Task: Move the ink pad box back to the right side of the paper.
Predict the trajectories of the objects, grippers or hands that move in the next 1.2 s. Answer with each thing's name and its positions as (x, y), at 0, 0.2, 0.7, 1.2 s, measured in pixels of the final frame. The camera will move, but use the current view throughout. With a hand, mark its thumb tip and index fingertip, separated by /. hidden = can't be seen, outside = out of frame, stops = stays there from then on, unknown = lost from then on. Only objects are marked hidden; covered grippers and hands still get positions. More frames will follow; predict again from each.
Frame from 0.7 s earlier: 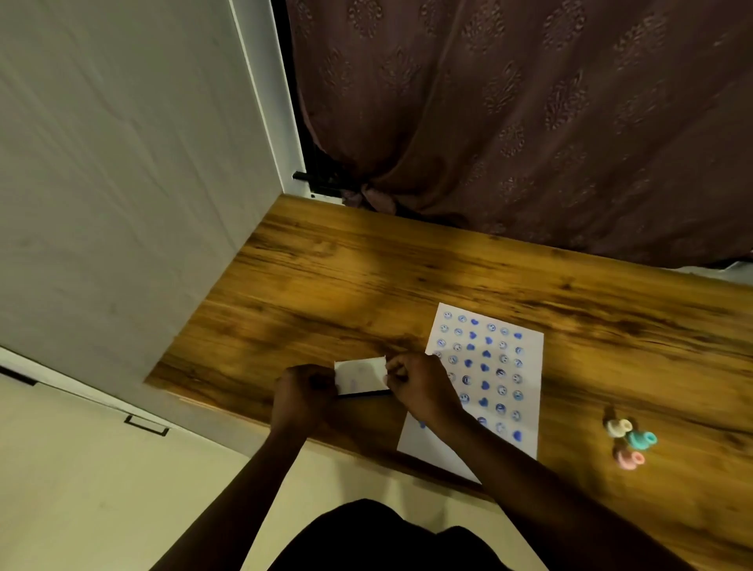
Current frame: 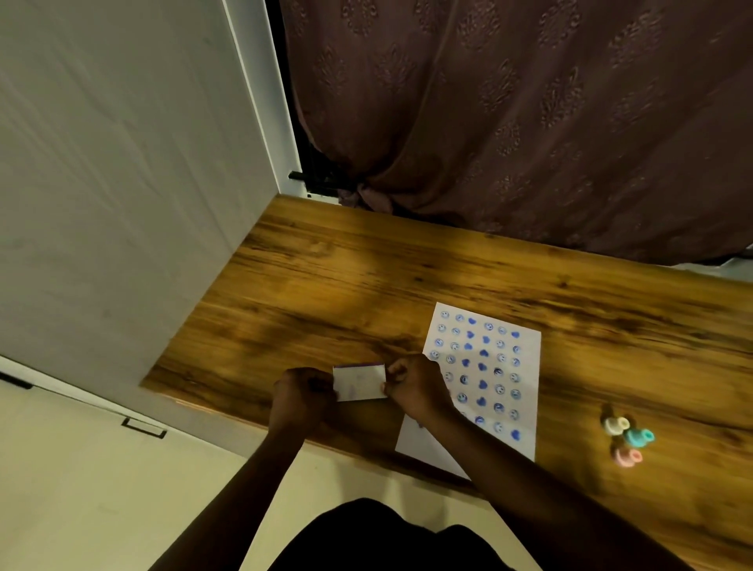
white rectangular ink pad box: (360, 383) (369, 368) (502, 344) (603, 373)
left hand: (332, 393)/(331, 384) (343, 381)/(343, 372) (468, 351)/(466, 332) (573, 375)/(566, 358)
right hand: (384, 384)/(388, 373) (397, 373)/(396, 365) (538, 360)/(537, 348) (638, 394)/(639, 383)

